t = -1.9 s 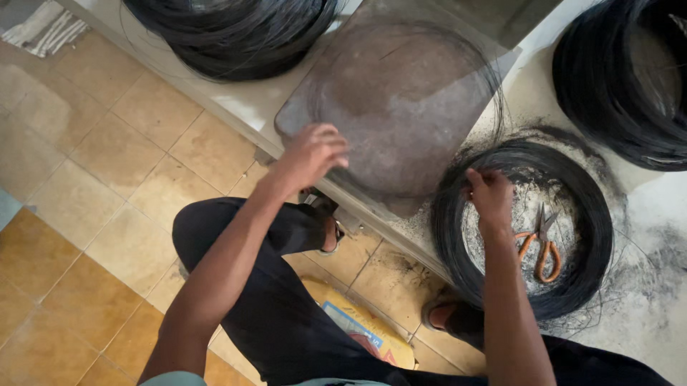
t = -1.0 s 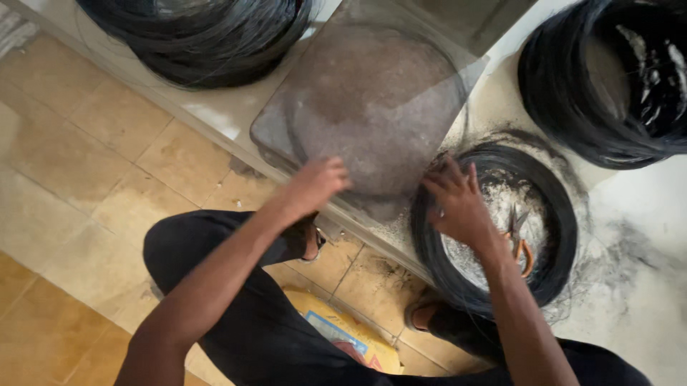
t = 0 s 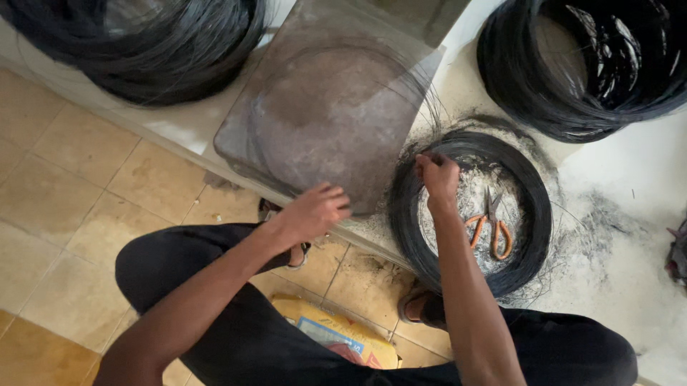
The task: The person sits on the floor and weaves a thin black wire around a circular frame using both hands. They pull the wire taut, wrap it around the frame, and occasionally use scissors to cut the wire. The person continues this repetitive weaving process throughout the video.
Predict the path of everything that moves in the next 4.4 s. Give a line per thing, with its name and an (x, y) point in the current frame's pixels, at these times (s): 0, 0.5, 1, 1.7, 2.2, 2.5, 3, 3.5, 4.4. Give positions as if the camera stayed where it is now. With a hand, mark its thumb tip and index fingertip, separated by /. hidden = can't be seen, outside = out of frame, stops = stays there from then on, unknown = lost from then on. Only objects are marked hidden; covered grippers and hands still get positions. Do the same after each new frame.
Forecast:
thin black wire loop: (346, 127) (337, 116) (323, 113) (334, 116) (355, 114) (347, 116) (349, 117) (351, 120) (351, 113)
left hand: (348, 217)/(345, 215) (330, 191)/(351, 176) (349, 209)/(356, 195) (345, 204)/(353, 202) (349, 230)/(359, 178) (353, 209)/(354, 195) (351, 205)/(354, 200) (369, 220)/(357, 206) (354, 205)/(371, 195)
right hand: (420, 158)/(420, 160) (369, 189)/(366, 194) (366, 195)/(347, 204) (407, 145)/(426, 145) (375, 188)/(377, 187) (384, 168)/(384, 185) (387, 173)/(399, 176) (389, 171)/(401, 167) (405, 201)/(403, 201)

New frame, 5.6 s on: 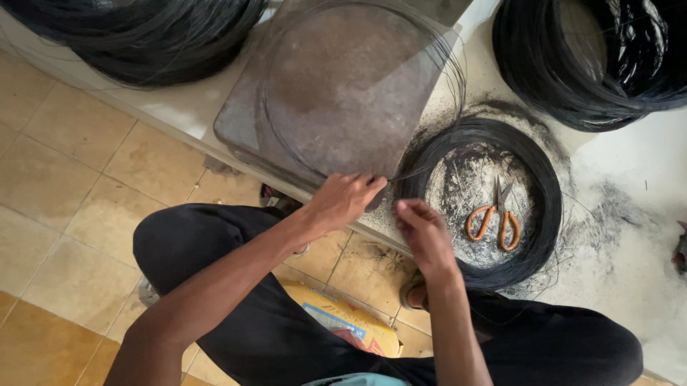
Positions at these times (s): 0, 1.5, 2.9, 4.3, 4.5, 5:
thin black wire loop: (363, 94) (380, 100) (379, 103) (400, 112) (400, 109) (393, 110)
left hand: (367, 189)/(391, 177) (371, 196)/(389, 188) (369, 199)/(389, 191) (374, 202)/(398, 199) (372, 200)/(397, 193) (377, 202)/(383, 204)
right hand: (399, 206)/(397, 203) (403, 191)/(417, 196) (409, 197)/(409, 213) (422, 204)/(404, 202) (420, 193)/(403, 196) (431, 192)/(413, 195)

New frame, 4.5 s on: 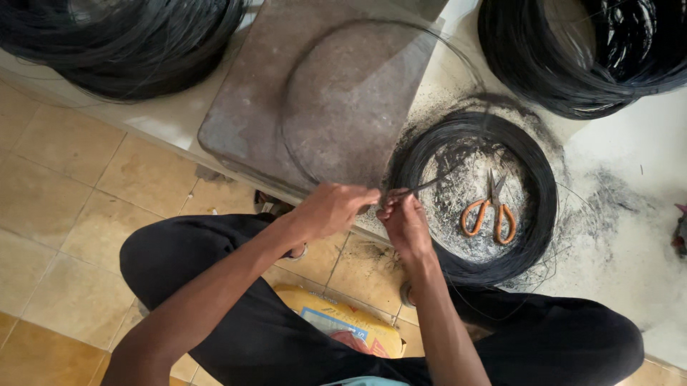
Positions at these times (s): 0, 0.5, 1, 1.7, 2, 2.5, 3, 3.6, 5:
thin black wire loop: (384, 109) (378, 111) (385, 118) (392, 124) (371, 116) (358, 116) (337, 119) (346, 119) (338, 123)
left hand: (362, 203)/(386, 195) (367, 205)/(374, 206) (364, 204)/(374, 207) (352, 202)/(366, 204) (325, 169)/(346, 150) (367, 212)/(370, 204) (374, 231)/(375, 197) (352, 215)/(346, 228) (369, 224)/(372, 194)
right hand: (410, 193)/(393, 197) (420, 192)/(402, 196) (410, 197)/(409, 203) (461, 177)/(447, 174) (408, 195)/(403, 195) (422, 180)/(412, 181) (391, 198)/(389, 190) (432, 150)/(417, 152) (405, 174)/(400, 172)

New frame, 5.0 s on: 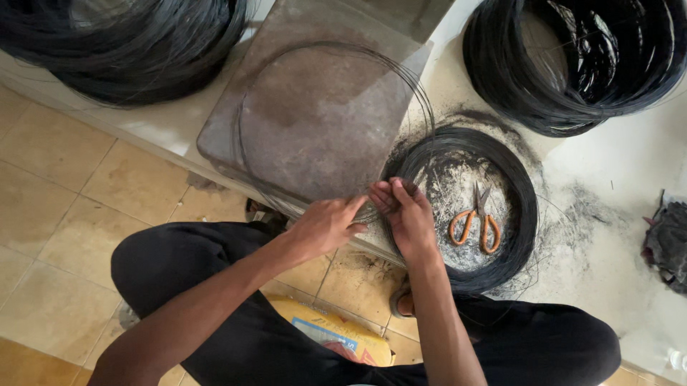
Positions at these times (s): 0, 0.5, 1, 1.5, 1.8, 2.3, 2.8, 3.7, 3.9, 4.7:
thin black wire loop: (335, 133) (335, 128) (345, 127) (344, 129) (342, 126) (369, 127) (375, 129) (379, 132) (371, 135) (370, 130)
left hand: (363, 230)/(366, 201) (337, 226)/(356, 215) (347, 219)/(369, 217) (361, 224)/(371, 227) (365, 225)/(366, 222) (326, 209)/(333, 182) (326, 199)/(347, 155) (338, 217)/(330, 206) (338, 221)/(332, 209) (323, 190)/(351, 182)
right hand: (398, 182)/(392, 180) (435, 162)/(413, 172) (428, 171)/(421, 185) (436, 169)/(409, 174) (393, 207)/(383, 210) (434, 185)/(425, 192) (447, 185)/(436, 192) (458, 178)/(449, 184) (453, 173)/(445, 179) (465, 167)/(446, 171)

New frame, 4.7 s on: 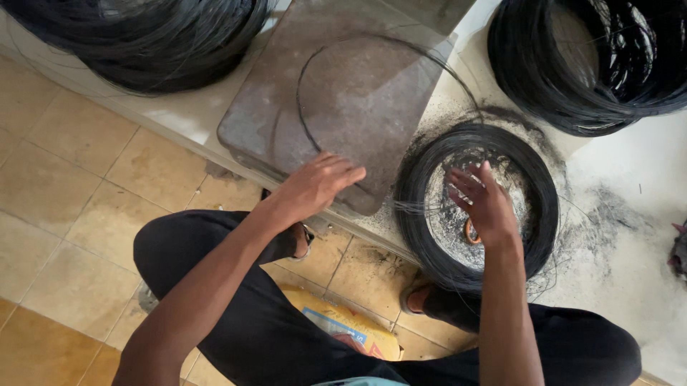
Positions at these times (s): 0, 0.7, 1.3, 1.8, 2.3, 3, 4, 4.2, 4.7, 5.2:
thin black wire loop: (391, 122) (387, 110) (371, 108) (373, 111) (376, 116) (378, 114) (370, 116) stops
left hand: (340, 182)/(369, 174) (357, 188)/(374, 179) (372, 202)/(390, 191) (365, 192)/(385, 181) (372, 208)/(375, 197) (363, 199)/(375, 201) (360, 202)/(380, 196) (359, 206)/(380, 197) (360, 207)/(377, 203) (357, 207)/(372, 195)
right hand: (487, 163)/(466, 167) (420, 183)/(401, 185) (399, 192)/(390, 193) (389, 203)/(388, 201) (379, 207)/(372, 212) (408, 206)/(391, 189) (404, 199)/(402, 212) (402, 193)/(403, 183) (388, 202)/(391, 198) (378, 212)/(378, 214)

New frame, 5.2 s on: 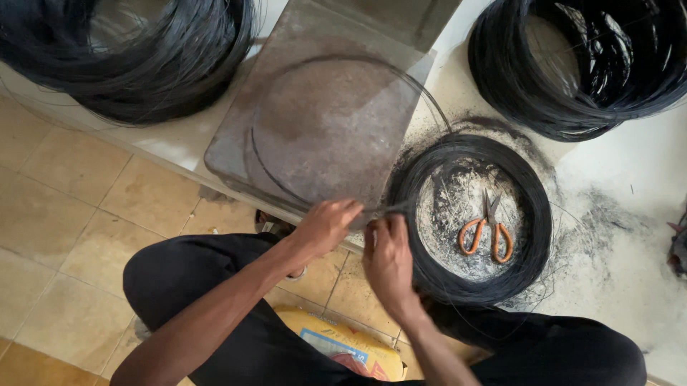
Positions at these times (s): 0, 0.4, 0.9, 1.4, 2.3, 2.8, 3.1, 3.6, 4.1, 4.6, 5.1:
thin black wire loop: (352, 135) (342, 133) (348, 135) (346, 137) (342, 141) (343, 142) (344, 143) (345, 141) (346, 142) (348, 143) (356, 159)
left hand: (346, 225)/(361, 212) (346, 224)/(363, 210) (359, 217)/(372, 214) (357, 221)/(373, 210) (359, 229)/(367, 219) (362, 226)/(374, 220) (362, 226)/(374, 221) (362, 224)/(375, 213) (361, 220)/(378, 212) (370, 220)/(371, 224) (356, 241)/(364, 237)
right hand: (367, 230)/(366, 231) (387, 219)/(381, 216) (375, 216)/(370, 223) (385, 225)/(379, 228) (392, 224)/(374, 220) (391, 205)/(378, 214) (385, 207)/(383, 218) (383, 218)/(372, 208) (379, 220)/(371, 223) (380, 219)/(377, 221) (450, 195)/(423, 186)

